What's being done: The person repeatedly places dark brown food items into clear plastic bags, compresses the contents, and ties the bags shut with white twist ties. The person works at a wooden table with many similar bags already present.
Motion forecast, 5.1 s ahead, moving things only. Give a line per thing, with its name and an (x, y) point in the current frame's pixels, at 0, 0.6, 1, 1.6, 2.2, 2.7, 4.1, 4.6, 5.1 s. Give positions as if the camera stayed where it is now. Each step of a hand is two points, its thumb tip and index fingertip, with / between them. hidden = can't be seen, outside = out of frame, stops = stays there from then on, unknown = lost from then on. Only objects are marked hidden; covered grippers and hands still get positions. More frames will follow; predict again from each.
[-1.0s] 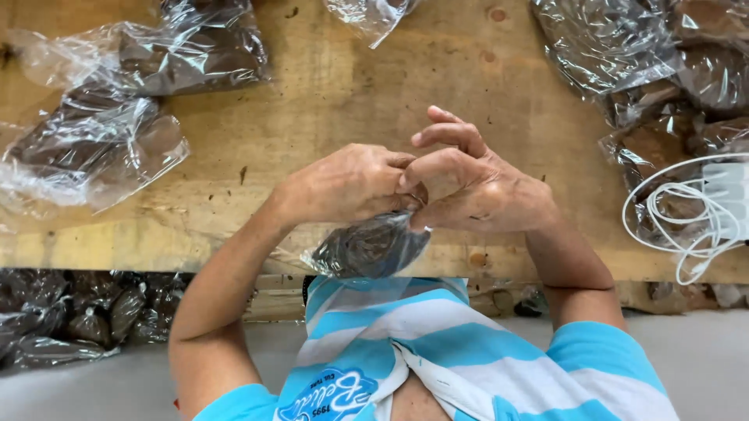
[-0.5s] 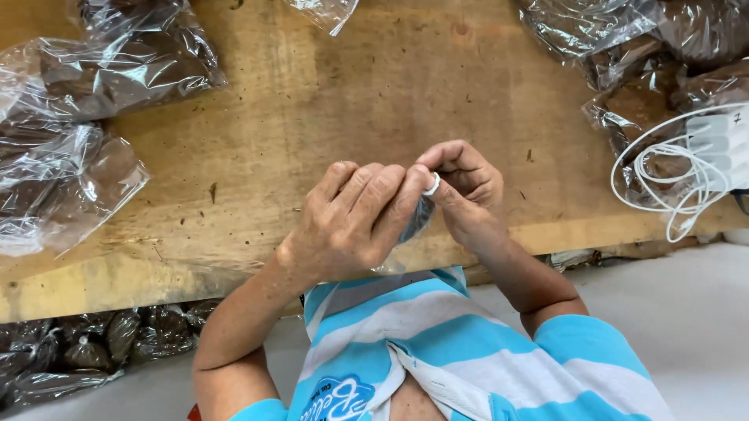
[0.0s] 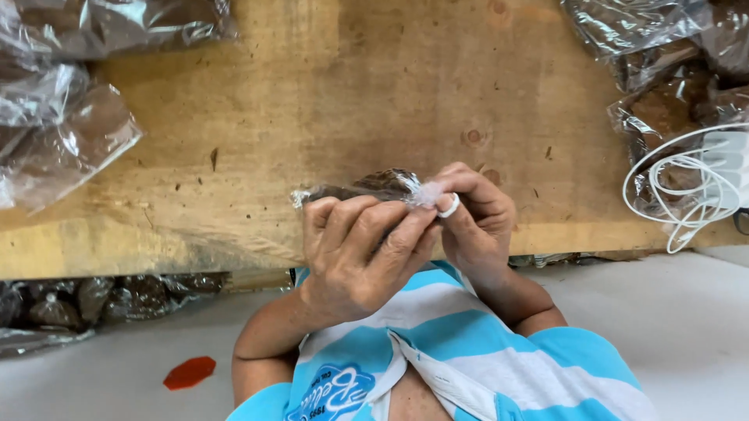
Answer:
clear plastic bag of dark brown food: (372, 189) (336, 191) (328, 188) (327, 174) (308, 179) (359, 208) hidden hidden hidden
clear plastic bag of dark brown food: hidden hidden hidden hidden hidden hidden outside outside (435, 37)
left hand: (437, 217)/(428, 215) (403, 198)/(408, 195) (401, 198)/(405, 192) (397, 196)/(398, 187) (379, 215)/(376, 197) (327, 209)/(322, 181) unknown
right hand: (443, 197)/(430, 189) (433, 194)/(431, 194) (427, 207)/(427, 199) (425, 194)/(414, 190) (385, 210)/(398, 195) (364, 233)/(359, 180) outside outside (521, 100)/(517, 72)

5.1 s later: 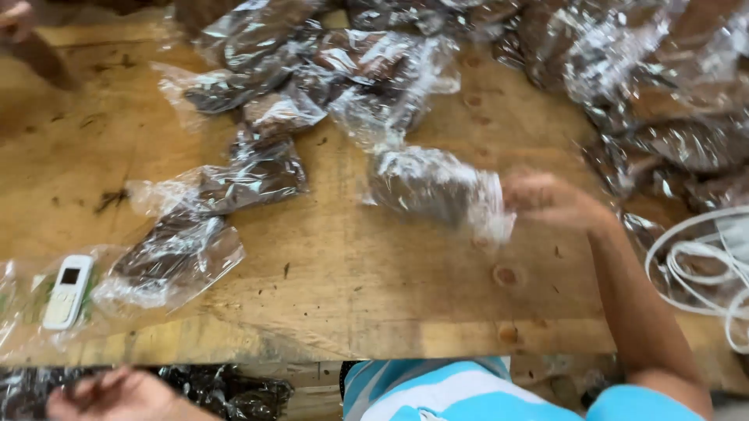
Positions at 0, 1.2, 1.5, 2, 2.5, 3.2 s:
clear plastic bag of dark brown food: (433, 189) (452, 224) (436, 219) (451, 219) (445, 224) (438, 224)
left hand: (58, 385)/(71, 379) (409, 252)/(396, 198) (414, 277)/(422, 237) (451, 245)/(442, 194) (466, 260)/(453, 188) (461, 244)/(449, 193)
right hand: (506, 223)/(496, 204) (503, 215)/(507, 217) (505, 197)/(501, 195) (552, 180)/(536, 182) (484, 201)/(496, 184) (482, 230)/(484, 241)

